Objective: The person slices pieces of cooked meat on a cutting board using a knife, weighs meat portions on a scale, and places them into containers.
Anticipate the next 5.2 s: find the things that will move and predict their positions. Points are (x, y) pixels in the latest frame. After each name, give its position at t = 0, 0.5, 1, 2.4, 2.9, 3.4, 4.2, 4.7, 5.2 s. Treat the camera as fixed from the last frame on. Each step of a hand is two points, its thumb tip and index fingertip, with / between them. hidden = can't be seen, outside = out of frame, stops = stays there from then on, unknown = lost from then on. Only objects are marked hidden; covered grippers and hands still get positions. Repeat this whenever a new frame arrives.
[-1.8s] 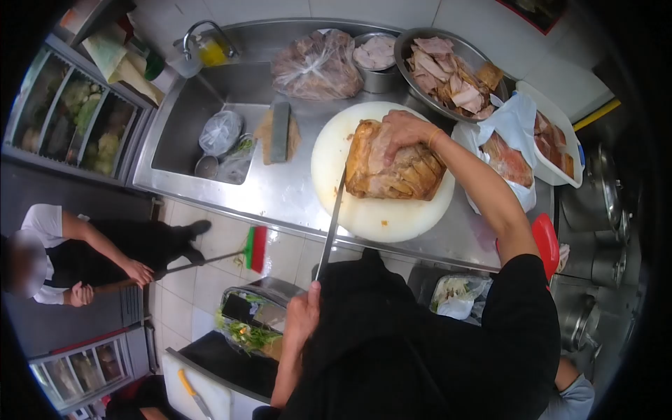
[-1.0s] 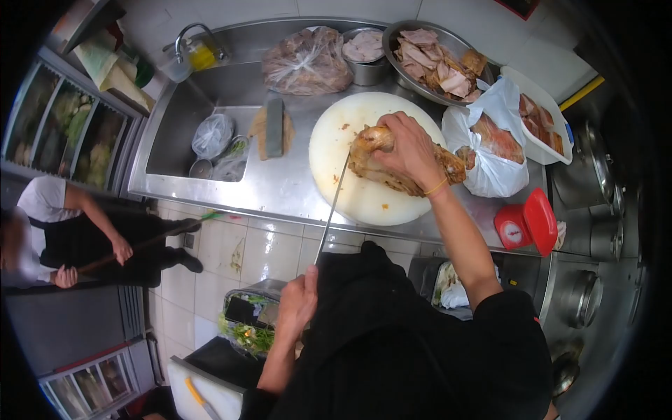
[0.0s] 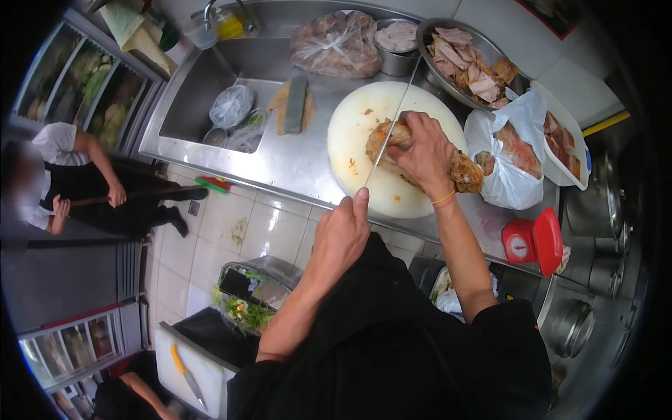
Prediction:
long kitchen knife: (386, 139) (384, 144) (370, 177) (364, 172) (363, 173) (368, 168) (356, 180) (354, 184) (353, 187)
large slab of roast pork: (422, 160) (420, 160) (420, 155) (417, 152) (417, 152) (424, 144) (420, 149) stops
left hand: (363, 190)/(355, 219) (356, 202)/(350, 227) (344, 234)/(339, 256) (342, 220)/(335, 245) (347, 210)/(338, 236) (355, 208)/(344, 232) (337, 219)/(333, 245) (329, 224)/(316, 250) (331, 227)/(315, 251)
right hand: (395, 147)/(403, 121) (397, 146)/(399, 119) (397, 142)/(399, 118) (398, 138)/(399, 116) (399, 137)/(401, 115) (403, 127)/(408, 106) (416, 116)/(420, 105) stops

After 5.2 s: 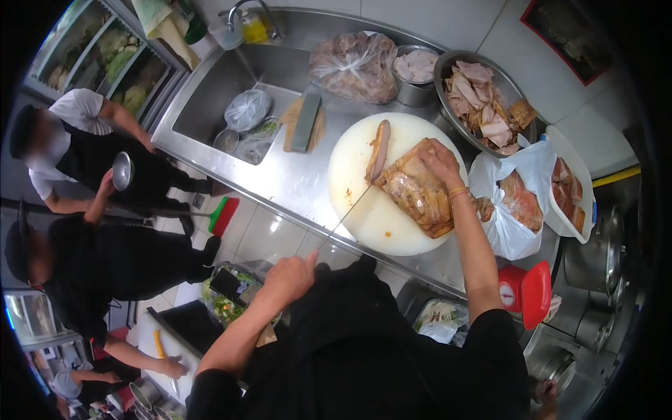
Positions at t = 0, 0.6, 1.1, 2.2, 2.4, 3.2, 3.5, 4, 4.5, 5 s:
long kitchen knife: (344, 218) (339, 235) (334, 233) (336, 256) (345, 251) (300, 203) (307, 234) (324, 237) (332, 212) (381, 183)
large slab of roast pork: (418, 189) (438, 186) (438, 186) (425, 186) (423, 193) (385, 174) (381, 175) (402, 196) (424, 201) (417, 202)
long strip of roast pork: (378, 150) (370, 140) (377, 122) (469, 75) stops
left hand: (316, 255)/(299, 273) (304, 282)/(296, 300) (307, 280)/(301, 298) (298, 295)/(285, 315) (303, 286)/(290, 305) (275, 243)/(271, 264) (284, 277)/(287, 301) (298, 281)/(294, 302) (303, 263)/(305, 281) (352, 224)/(344, 248)
right hand: (420, 152)/(426, 143) (360, 150)/(372, 140) (373, 120)/(373, 117) (448, 193)/(461, 181) (446, 201)/(463, 196) (347, 206)/(348, 217) (383, 160)/(389, 136) (405, 193)/(406, 177) (407, 201)/(417, 175) (400, 202)/(408, 168)

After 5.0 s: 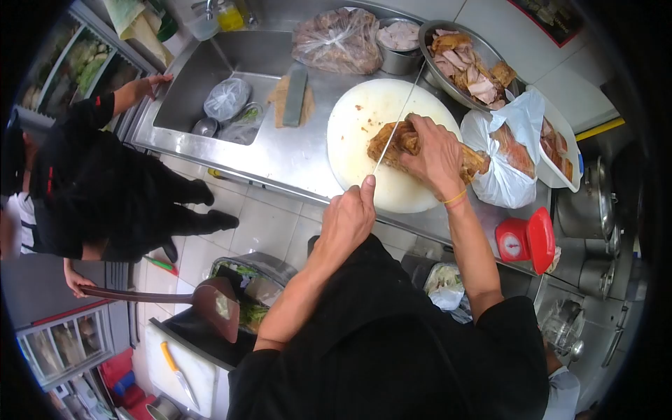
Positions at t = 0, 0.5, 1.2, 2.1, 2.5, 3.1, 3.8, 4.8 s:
long kitchen knife: (393, 134) (388, 144) (383, 149) (392, 125) (371, 170) (388, 131) (374, 158) (365, 178)
left hand: (370, 176)/(362, 206) (364, 192)/(357, 219) (361, 195)/(355, 218) (375, 165)/(366, 191) (348, 222)/(341, 245) (376, 173)/(363, 194) (363, 198)/(351, 217) (353, 210)/(343, 234)
right hand: (409, 154)/(413, 121) (402, 148)/(407, 124) (399, 149)/(402, 121) (398, 147)/(400, 122) (397, 147)/(401, 123) (396, 148)/(400, 125) (395, 153)/(401, 128) (399, 146)/(409, 124)

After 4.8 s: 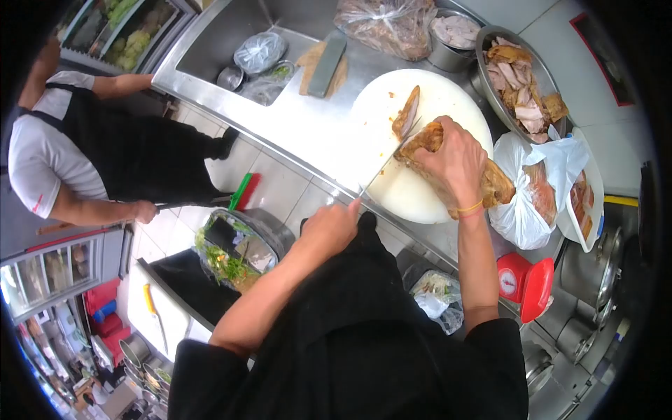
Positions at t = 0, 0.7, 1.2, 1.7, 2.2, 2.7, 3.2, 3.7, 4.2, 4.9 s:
long kitchen knife: (378, 173) (342, 170) (321, 154) (356, 210) (311, 162) (301, 188) (318, 171) (343, 198) (311, 173) (306, 187)
large slab of roast pork: (452, 168) (461, 148) (461, 148) (455, 148) (455, 147) (455, 147) (455, 147) (455, 147) (452, 146) (454, 158)
short end slice of roast pork: (406, 112) (401, 119) (428, 61) hidden hidden hidden hidden hidden hidden hidden
left hand: (356, 204)/(340, 225) (316, 226)/(313, 251) (294, 227)/(301, 252) (314, 246)/(300, 279) (279, 201)/(275, 238) (279, 229)/(288, 258) (289, 219)/(288, 245) (297, 231)/(285, 257) (276, 218)/(268, 241) (271, 236)/(265, 254)
right hand: (424, 152)/(441, 131) (405, 120)/(404, 101) (443, 74)/(439, 62) (471, 150)/(481, 128) (401, 116)/(401, 95) (382, 176)/(382, 173) (450, 295)/(452, 290) (481, 222)/(492, 217) (468, 154)/(485, 132) (475, 172)/(487, 136)

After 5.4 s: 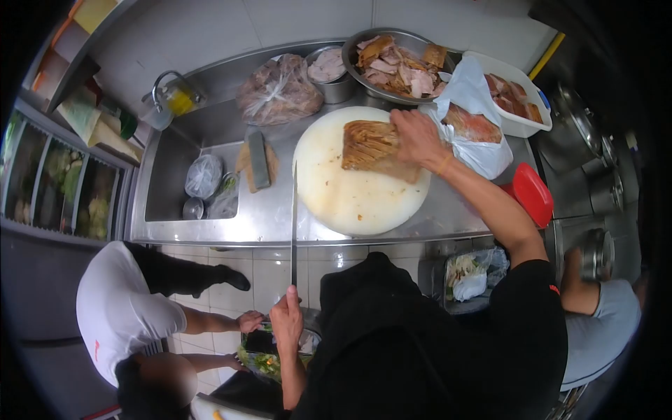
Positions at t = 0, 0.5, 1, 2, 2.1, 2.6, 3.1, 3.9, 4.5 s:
long kitchen knife: (294, 233) (302, 236) (335, 223) (363, 180) (363, 180) (363, 182) (363, 184) (365, 166) (365, 167)
large slab of roast pork: (382, 149) (363, 174) (362, 182) (366, 173) (366, 173) (362, 178) (361, 183) (358, 191) (357, 196)
left hand: (290, 288)/(297, 303) (296, 291)/(305, 307) (320, 277)/(326, 298) (360, 219)/(360, 249) (359, 219)/(360, 249) (360, 224)/(358, 250) (357, 226)/(357, 253) (360, 199)/(361, 225) (363, 199)/(360, 225)
right hand: (397, 147)/(396, 123) (370, 206)/(365, 196) (411, 159)/(411, 159) (381, 143)/(373, 144) (385, 137)/(376, 140) (379, 147)/(372, 147) (378, 149)/(373, 148) (376, 157)/(372, 150) (376, 160)/(373, 151)

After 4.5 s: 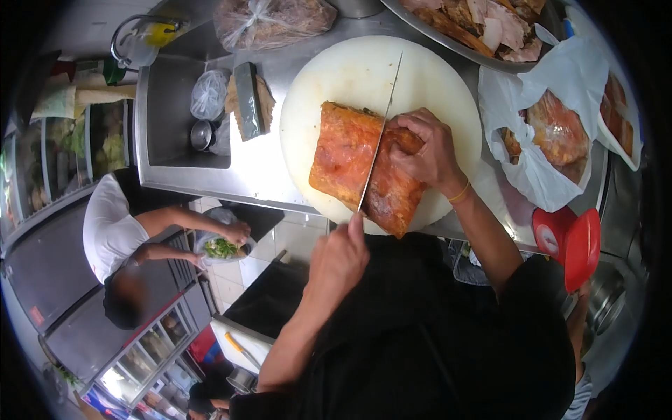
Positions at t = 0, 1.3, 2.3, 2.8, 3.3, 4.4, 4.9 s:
long kitchen knife: (377, 152) (372, 176) (371, 195) (374, 187) (357, 229) (362, 209) (349, 99)
large slab of roast pork: (369, 168) (376, 191) (376, 191) (376, 191) (376, 191) (392, 223) (392, 157)
cut half of roast pork: hidden hidden hidden hidden hidden (323, 212) (305, 101)
left hand: (357, 217)/(351, 239) (354, 235)/(350, 250) (349, 249)/(343, 264) (354, 246)/(345, 260) (344, 256)/(339, 272) (332, 245)/(324, 258) (314, 136)/(294, 154)
right hand: (396, 143)/(396, 128) (316, 109)/(311, 75) (334, 116)/(327, 81) (338, 108)/(331, 75) unknown

